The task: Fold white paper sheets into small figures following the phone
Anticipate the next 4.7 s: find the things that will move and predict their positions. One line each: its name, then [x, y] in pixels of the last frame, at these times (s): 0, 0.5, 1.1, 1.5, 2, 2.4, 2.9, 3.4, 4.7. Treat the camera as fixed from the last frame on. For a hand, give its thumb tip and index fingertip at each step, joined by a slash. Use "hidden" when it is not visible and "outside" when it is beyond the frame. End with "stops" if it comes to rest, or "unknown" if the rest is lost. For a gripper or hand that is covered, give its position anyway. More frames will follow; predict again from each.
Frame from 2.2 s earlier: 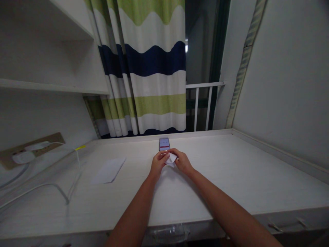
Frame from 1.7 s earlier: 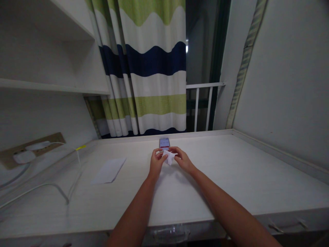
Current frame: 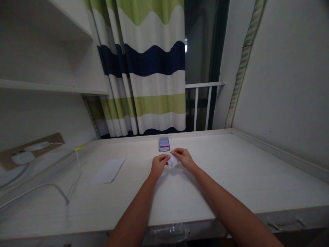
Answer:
small folded white paper figure: [172, 161] [170, 158] [169, 155] [169, 154] [169, 156] [168, 155] [168, 155] [168, 156] [170, 161]

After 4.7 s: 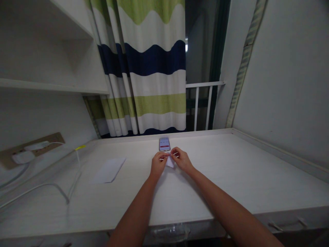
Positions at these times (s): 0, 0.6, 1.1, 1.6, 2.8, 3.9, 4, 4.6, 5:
small folded white paper figure: [170, 161] [169, 161] [171, 160] [169, 156] stops
left hand: [167, 157]/[169, 156] [168, 156]/[166, 155] [171, 158]/[171, 157] [168, 154]/[168, 153] [168, 155]/[165, 148] [168, 155]/[168, 152] stops

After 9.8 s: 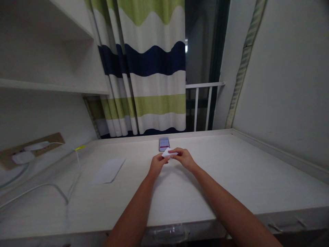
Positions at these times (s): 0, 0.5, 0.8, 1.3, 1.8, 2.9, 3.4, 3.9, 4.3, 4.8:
left hand: [170, 157]/[170, 154] [170, 156]/[168, 152] [170, 157]/[168, 153] [170, 157]/[168, 154] [169, 156]/[169, 154] [167, 153]/[167, 154] [164, 152]/[167, 153] [168, 154]/[170, 155] [172, 158]/[170, 154] [172, 158]/[169, 153]
right hand: [170, 156]/[168, 152] [170, 156]/[168, 153] [170, 156]/[168, 152] [170, 156]/[169, 153] [171, 155]/[171, 154] [172, 153]/[171, 152] [174, 151]/[172, 152] [174, 149]/[173, 151] [172, 154]/[171, 149] [171, 155]/[169, 152]

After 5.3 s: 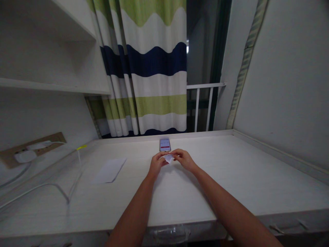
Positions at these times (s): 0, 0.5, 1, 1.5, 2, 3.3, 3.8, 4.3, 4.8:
left hand: [167, 158]/[169, 154] [171, 158]/[168, 152] [174, 163]/[171, 152] [175, 161]/[175, 162] [176, 162]/[176, 165] [171, 157]/[169, 158] [169, 156]/[167, 156] [164, 152]/[162, 153] [159, 150]/[157, 151]
right hand: [172, 156]/[169, 154] [172, 157]/[169, 157] [171, 156]/[171, 157] [170, 157]/[170, 157] [171, 158]/[171, 160] [171, 157]/[170, 158] [171, 156]/[171, 156] [172, 154]/[173, 154] [175, 151]/[176, 152]

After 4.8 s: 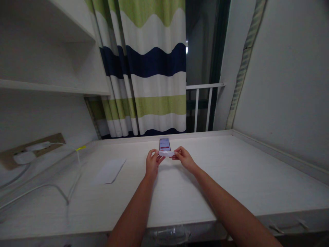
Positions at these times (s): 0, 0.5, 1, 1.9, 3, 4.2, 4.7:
left hand: [158, 151]/[157, 152] [158, 151]/[156, 152] [162, 151]/[160, 152] [169, 157]/[169, 154] [171, 159]/[170, 154] [169, 157]/[168, 154] [167, 156]/[166, 155]
right hand: [174, 152]/[176, 152] [174, 150]/[176, 151] [171, 155]/[173, 150] [170, 158]/[169, 157] [170, 159]/[169, 158] [171, 158]/[170, 154] [171, 156]/[170, 154]

